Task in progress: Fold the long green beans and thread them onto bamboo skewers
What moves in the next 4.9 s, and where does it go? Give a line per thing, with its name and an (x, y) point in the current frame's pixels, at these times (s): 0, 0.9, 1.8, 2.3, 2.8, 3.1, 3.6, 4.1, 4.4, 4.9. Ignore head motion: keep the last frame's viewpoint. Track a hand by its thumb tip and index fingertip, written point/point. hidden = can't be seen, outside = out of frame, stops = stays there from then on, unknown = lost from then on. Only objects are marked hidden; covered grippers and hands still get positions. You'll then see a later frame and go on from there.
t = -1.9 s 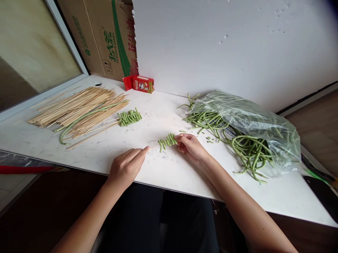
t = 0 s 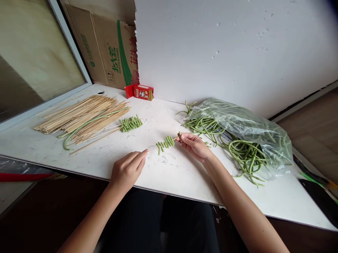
short green bean piece: (179, 135) (180, 135) (180, 135) (180, 136) (179, 136) (178, 136) (177, 137) (174, 140) stops
right hand: (182, 137)/(178, 137) (181, 137)/(180, 139) (181, 137)/(180, 140) (182, 138)/(180, 139) (181, 137)/(179, 139) (180, 137)/(178, 139) (179, 138)/(178, 140) (176, 141)/(176, 142) (176, 141)/(176, 144) (176, 141)/(178, 146)

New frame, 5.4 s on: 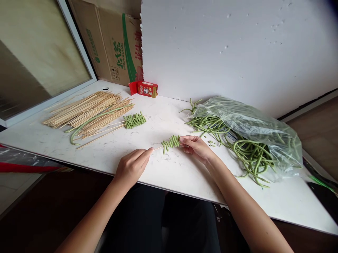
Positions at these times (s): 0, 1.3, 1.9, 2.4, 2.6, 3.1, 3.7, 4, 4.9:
bamboo skewer with green bean pieces: (165, 145) (137, 134) stops
long green bean: hidden hidden hidden hidden hidden (217, 132) (232, 131) (248, 125) (198, 139)
left hand: (146, 155)/(155, 149) (125, 141)/(128, 139) (123, 141)/(127, 138) (124, 143)/(124, 136) (123, 142)/(123, 136) (122, 150)/(122, 141) (123, 153)/(124, 144) (124, 153)/(125, 144) (205, 144)/(201, 125)
right hand: (180, 139)/(181, 144) (189, 129)/(183, 137) (190, 129)/(184, 138) (182, 139)/(178, 145) (183, 142)/(181, 144) (213, 134)/(216, 132) (230, 122)/(228, 122) (247, 107)/(242, 108) (208, 133)/(207, 130)

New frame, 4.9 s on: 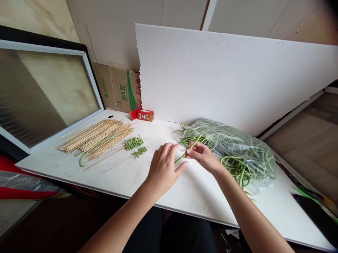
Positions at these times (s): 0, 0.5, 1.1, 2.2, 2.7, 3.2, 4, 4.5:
long green bean: (182, 157) (189, 144) (181, 151) (176, 152) stops
left hand: (185, 161)/(181, 146) (190, 147)/(191, 150) (189, 153)/(187, 156) (186, 154)/(184, 155) (189, 154)/(186, 154) stops
right hand: (188, 152)/(188, 149) (203, 144)/(201, 139) (195, 152)/(193, 150) (190, 154)/(189, 152) (190, 154)/(190, 154) (190, 154)/(188, 157) (190, 153)/(189, 157) (192, 152)/(192, 159)

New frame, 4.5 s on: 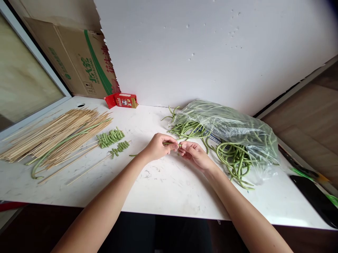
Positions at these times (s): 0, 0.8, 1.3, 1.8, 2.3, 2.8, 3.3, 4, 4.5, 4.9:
long green bean: (166, 143) (162, 138) (167, 141) (167, 143) (167, 142) (165, 140) (165, 138) (166, 141) stops
short green bean piece: hidden hidden hidden hidden hidden (188, 142) (174, 158) (173, 162) stops
left hand: (179, 145)/(178, 146) (172, 139)/(172, 133) (176, 143)/(177, 134) (179, 145)/(179, 139) (178, 146)/(178, 146) (177, 143)/(177, 143) (172, 139)/(176, 137) (173, 144)/(176, 138) (177, 143)/(177, 137) (178, 145)/(179, 138)
right hand: (183, 145)/(184, 153) (172, 161)/(173, 155) (178, 148)/(178, 138) (179, 145)/(179, 146) (181, 145)/(179, 150) (189, 141)/(190, 149) (172, 157)/(170, 155) (180, 143)/(177, 147) (181, 143)/(180, 142) (179, 145)/(178, 144)

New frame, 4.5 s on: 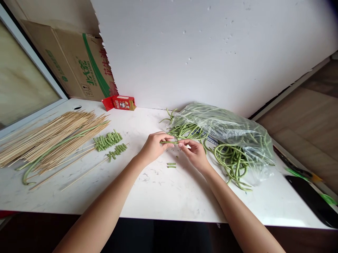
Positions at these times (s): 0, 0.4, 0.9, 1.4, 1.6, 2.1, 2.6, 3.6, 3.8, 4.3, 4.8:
short green bean piece: hidden hidden hidden hidden (181, 148) (169, 161) stops
left hand: (175, 145)/(175, 139) (177, 147)/(177, 140) (175, 148)/(176, 148) (173, 147)/(176, 148) (173, 145)/(174, 147) (170, 140)/(171, 139) (169, 141)/(174, 140) (173, 146)/(175, 136) (174, 146)/(175, 137) (176, 148)/(177, 139) (173, 146)/(175, 147)
right hand: (179, 144)/(178, 144) (177, 147)/(176, 146) (178, 149)/(176, 151) (179, 150)/(176, 153) (184, 146)/(182, 149) (168, 164)/(168, 162) (178, 145)/(175, 150) (177, 147)/(177, 145) (177, 147)/(177, 146) (177, 148)/(176, 147) (176, 147)/(176, 149)

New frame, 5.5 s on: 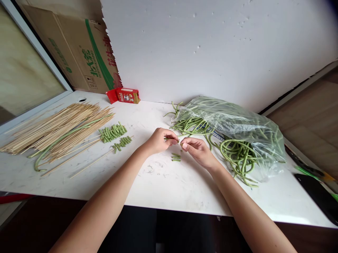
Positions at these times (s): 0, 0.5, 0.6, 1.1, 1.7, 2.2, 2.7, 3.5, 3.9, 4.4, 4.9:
short green bean piece: (182, 144) (175, 154) stops
short green bean piece: hidden hidden hidden hidden hidden hidden hidden (186, 144) (178, 149) (178, 152) (178, 152)
left hand: (178, 140)/(179, 141) (173, 135)/(175, 135) (173, 135)/(175, 135) (178, 141)/(179, 135) (180, 140)/(181, 135) (181, 142)/(182, 137) (179, 139)/(181, 138) (174, 136)/(179, 138) (175, 135)/(177, 134) (174, 136)/(177, 135) (179, 142)/(180, 137)
right hand: (184, 144)/(182, 146) (174, 152)/(174, 153) (175, 151)/(176, 155) (182, 140)/(181, 142) (184, 138)/(183, 138) (182, 141)/(182, 141) (183, 140)/(183, 140) (188, 143)/(185, 144) (177, 149)/(176, 146) (178, 147)/(179, 153) (179, 142)/(179, 141)

